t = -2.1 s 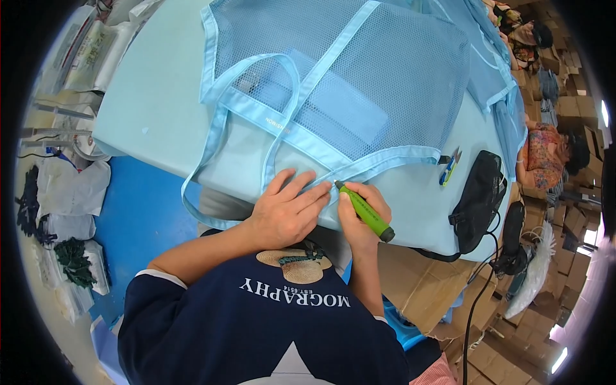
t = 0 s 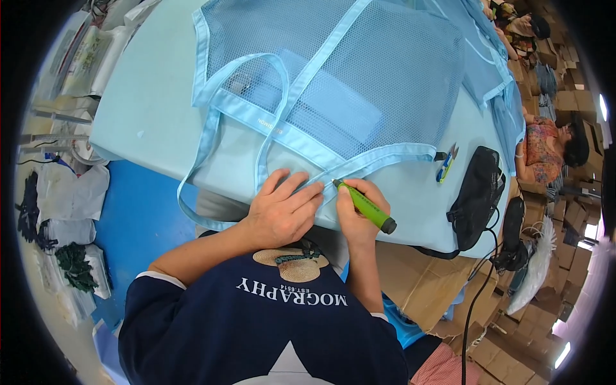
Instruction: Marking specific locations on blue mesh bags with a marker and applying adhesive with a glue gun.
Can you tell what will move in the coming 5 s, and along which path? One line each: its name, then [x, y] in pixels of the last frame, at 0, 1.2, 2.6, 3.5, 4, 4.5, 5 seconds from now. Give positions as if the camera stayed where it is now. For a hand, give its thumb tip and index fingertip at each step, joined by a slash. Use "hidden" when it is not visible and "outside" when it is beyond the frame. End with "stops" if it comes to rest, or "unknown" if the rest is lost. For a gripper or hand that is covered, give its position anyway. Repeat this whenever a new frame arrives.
blue mesh tote bag: [324, 75] [324, 74] [349, 64] [329, 76] stops
left hand: [313, 209]/[320, 196] [314, 207]/[319, 196] [285, 208]/[291, 193] [316, 204]/[323, 183] [316, 203]/[323, 184] [313, 205]/[320, 185] [180, 112]/[165, 82]
right hand: [342, 189]/[348, 184] [338, 186]/[344, 177] [360, 191]/[382, 176] [341, 191]/[350, 184] [340, 190]/[350, 182] [346, 188]/[358, 179] [341, 190]/[353, 171]

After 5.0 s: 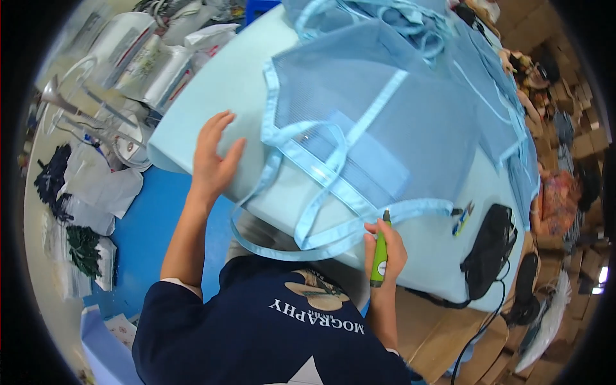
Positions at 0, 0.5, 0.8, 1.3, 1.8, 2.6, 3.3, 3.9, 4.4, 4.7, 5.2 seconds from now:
green pen-shaped tool: [380, 251] [377, 208] [334, 139] [327, 141] [307, 139] [306, 130] [310, 128] [307, 127] [306, 129] [300, 128] [301, 128]
blue mesh tote bag: [371, 135] [361, 123] [355, 119] [368, 120] stops
left hand: [244, 144]/[236, 115] [246, 189]/[249, 181] [260, 208]/[255, 193] [292, 202]/[287, 176] [298, 202]/[290, 172] [297, 200]/[289, 173] stops
right hand: [370, 233]/[382, 217] [361, 193]/[374, 173] [313, 135]/[317, 119] [303, 139]/[304, 130] [283, 140]/[285, 135] [283, 136]/[284, 133] [286, 134]/[288, 132] [283, 134]/[286, 132] [281, 135]/[283, 131] [277, 136]/[279, 134] [276, 137]/[279, 135]

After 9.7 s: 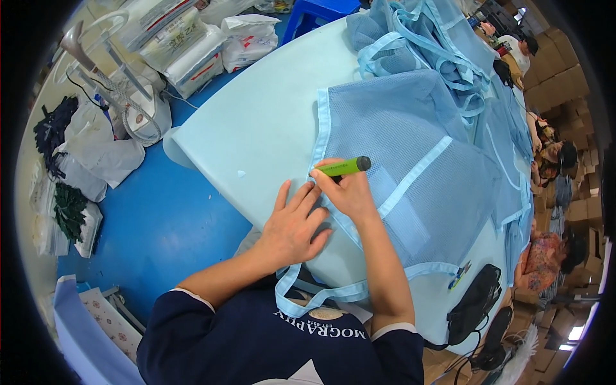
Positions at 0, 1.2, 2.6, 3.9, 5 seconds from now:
green pen-shaped tool: [342, 167] [351, 163] [367, 305] [412, 315] [476, 240]
blue mesh tote bag: [409, 176] [411, 175] [415, 202] [409, 204] [413, 175]
left hand: [327, 232]/[324, 215] [326, 228]/[324, 215] [294, 191]/[312, 189] [296, 211]/[335, 197] [372, 143]/[364, 150]
right hand: [317, 173]/[320, 169] [325, 170]/[327, 171] [365, 295]/[376, 284] [407, 297]/[422, 293] [475, 228]/[480, 222]

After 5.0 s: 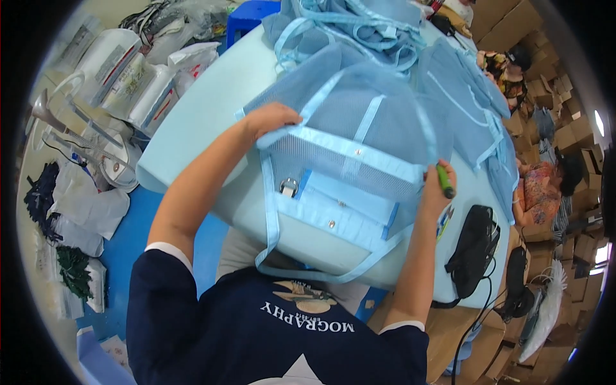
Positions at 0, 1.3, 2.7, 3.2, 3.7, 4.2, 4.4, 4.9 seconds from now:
green pen-shaped tool: [444, 180] [345, 171] [318, 159] stops
left hand: [303, 119]/[300, 127] [301, 194]/[291, 164] [301, 198]/[290, 168] unknown
right hand: [437, 167]/[442, 161] [327, 165]/[327, 148] [295, 156]/[299, 154] [296, 157]/[300, 154] [297, 158]/[300, 154] [296, 152]/[300, 148] stops

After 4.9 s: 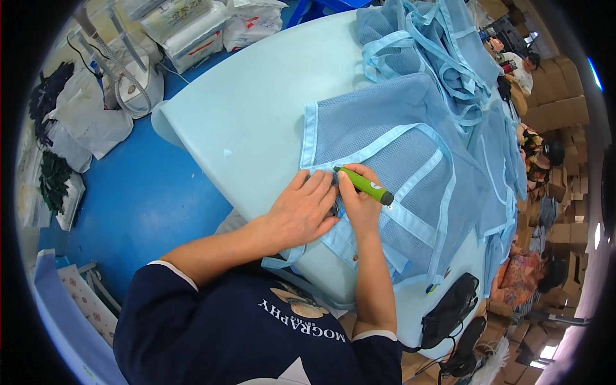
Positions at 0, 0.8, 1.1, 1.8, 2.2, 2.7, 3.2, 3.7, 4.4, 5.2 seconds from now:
green pen-shaped tool: [365, 186] [362, 181] [361, 181] [364, 177] [368, 176] [368, 174] [366, 178] [367, 179] [361, 179] [436, 297]
right hand: [343, 173]/[347, 168] [340, 171]/[343, 166] [340, 171]/[343, 166] [340, 167]/[344, 161] [344, 166]/[345, 165] [343, 166]/[345, 166] [342, 170]/[344, 168] [341, 171]/[343, 168] [339, 168]/[343, 164] [433, 278]/[442, 274]

